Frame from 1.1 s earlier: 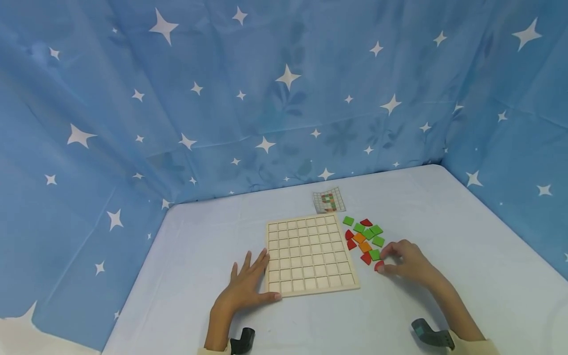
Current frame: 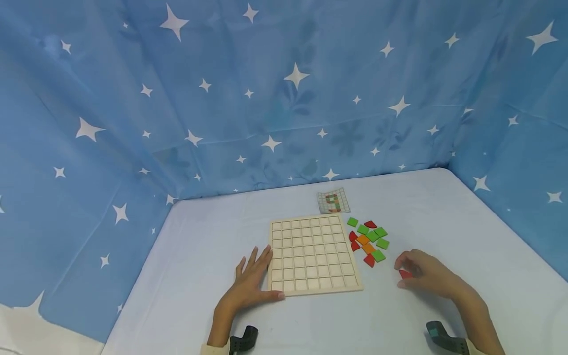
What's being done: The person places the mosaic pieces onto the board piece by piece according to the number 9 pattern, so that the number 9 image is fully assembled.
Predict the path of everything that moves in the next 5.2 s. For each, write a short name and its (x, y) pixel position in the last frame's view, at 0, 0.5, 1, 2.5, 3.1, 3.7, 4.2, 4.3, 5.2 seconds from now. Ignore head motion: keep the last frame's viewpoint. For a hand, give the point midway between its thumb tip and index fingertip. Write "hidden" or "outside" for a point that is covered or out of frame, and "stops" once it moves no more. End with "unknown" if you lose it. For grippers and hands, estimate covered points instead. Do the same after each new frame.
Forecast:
red quarter-circle mosaic piece: (405, 274) (407, 274) (407, 275) (390, 257) (369, 250) (343, 246) (317, 242) (313, 241) (299, 237)
right hand: (400, 279) (407, 279) (409, 281) (397, 259) (374, 248) (348, 244) (323, 241) (318, 240) (303, 237)

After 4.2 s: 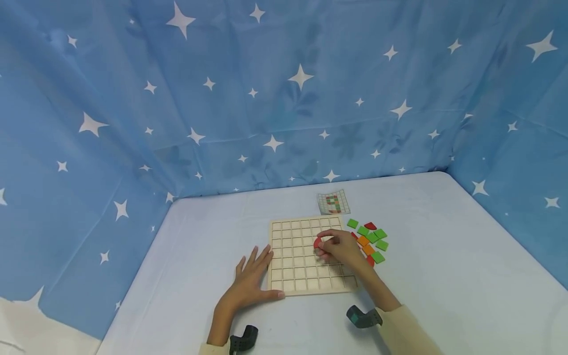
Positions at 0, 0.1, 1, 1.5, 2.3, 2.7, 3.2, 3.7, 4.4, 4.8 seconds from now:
red quarter-circle mosaic piece: (318, 243) (314, 241) (300, 237) (297, 232) stops
right hand: (323, 242) (319, 241) (304, 237) (302, 232) (300, 233) (300, 231) (301, 233) stops

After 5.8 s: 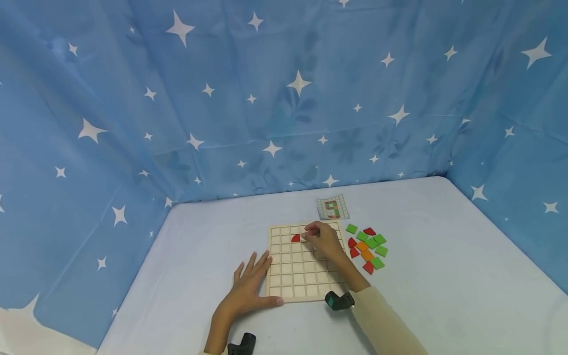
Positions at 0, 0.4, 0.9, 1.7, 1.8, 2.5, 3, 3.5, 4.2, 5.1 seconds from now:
green square mosaic piece: (379, 239) (379, 239) (379, 239) (379, 239) (379, 237) (382, 237) (385, 230) (384, 225) (369, 225) (327, 229)
right hand: (308, 234) (313, 232) (335, 220) (385, 232) (384, 237) (389, 238) (392, 229) (389, 223) (374, 226) (332, 230)

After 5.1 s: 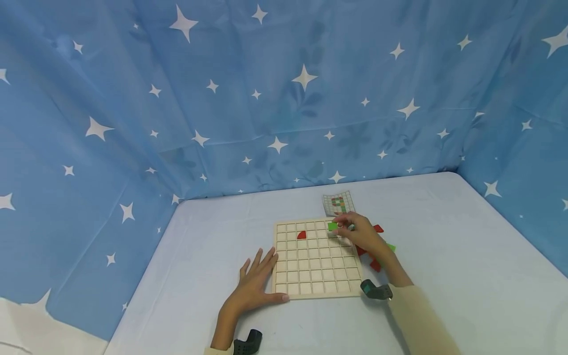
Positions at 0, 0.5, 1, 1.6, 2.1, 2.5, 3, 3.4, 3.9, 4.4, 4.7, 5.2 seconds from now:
green square mosaic piece: (333, 227) (318, 230) (312, 233) stops
right hand: (338, 227) (322, 231) (316, 234) (316, 235) (317, 234) (317, 234) (318, 234) (318, 234) (320, 233) (322, 233) (324, 232) (341, 221)

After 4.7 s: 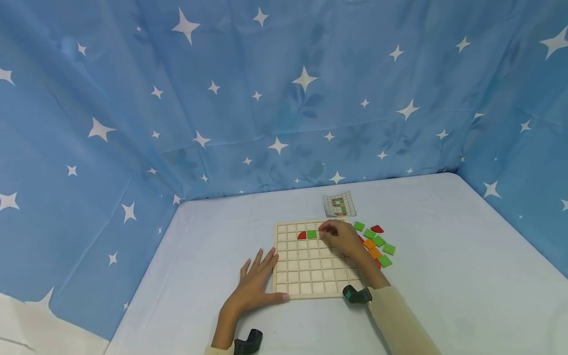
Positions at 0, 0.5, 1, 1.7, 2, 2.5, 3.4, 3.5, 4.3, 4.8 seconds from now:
red quarter-circle mosaic piece: (377, 229) (377, 229) (377, 229) (377, 229) (375, 229) (375, 228) (381, 226) (384, 223) (387, 216) (381, 221)
right hand: (324, 233) (341, 222) (382, 211) (384, 225) (384, 227) (382, 229) (388, 229) (390, 227) (393, 218) (381, 222)

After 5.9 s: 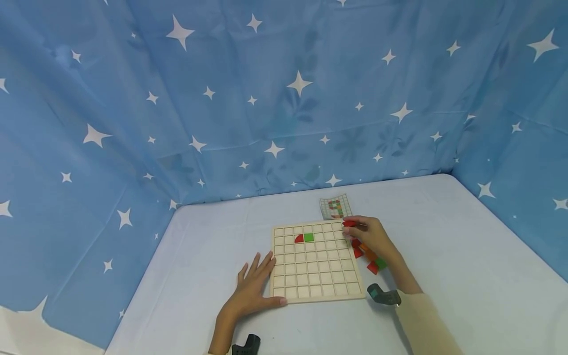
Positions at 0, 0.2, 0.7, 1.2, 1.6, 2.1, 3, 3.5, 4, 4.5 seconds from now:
red quarter-circle mosaic piece: (350, 224) (344, 225) (336, 229) (327, 232) (320, 235) stops
right hand: (349, 225) (345, 227) (341, 229) (333, 231) (327, 234) (325, 236) (324, 238) (325, 238) (326, 238) (332, 232)

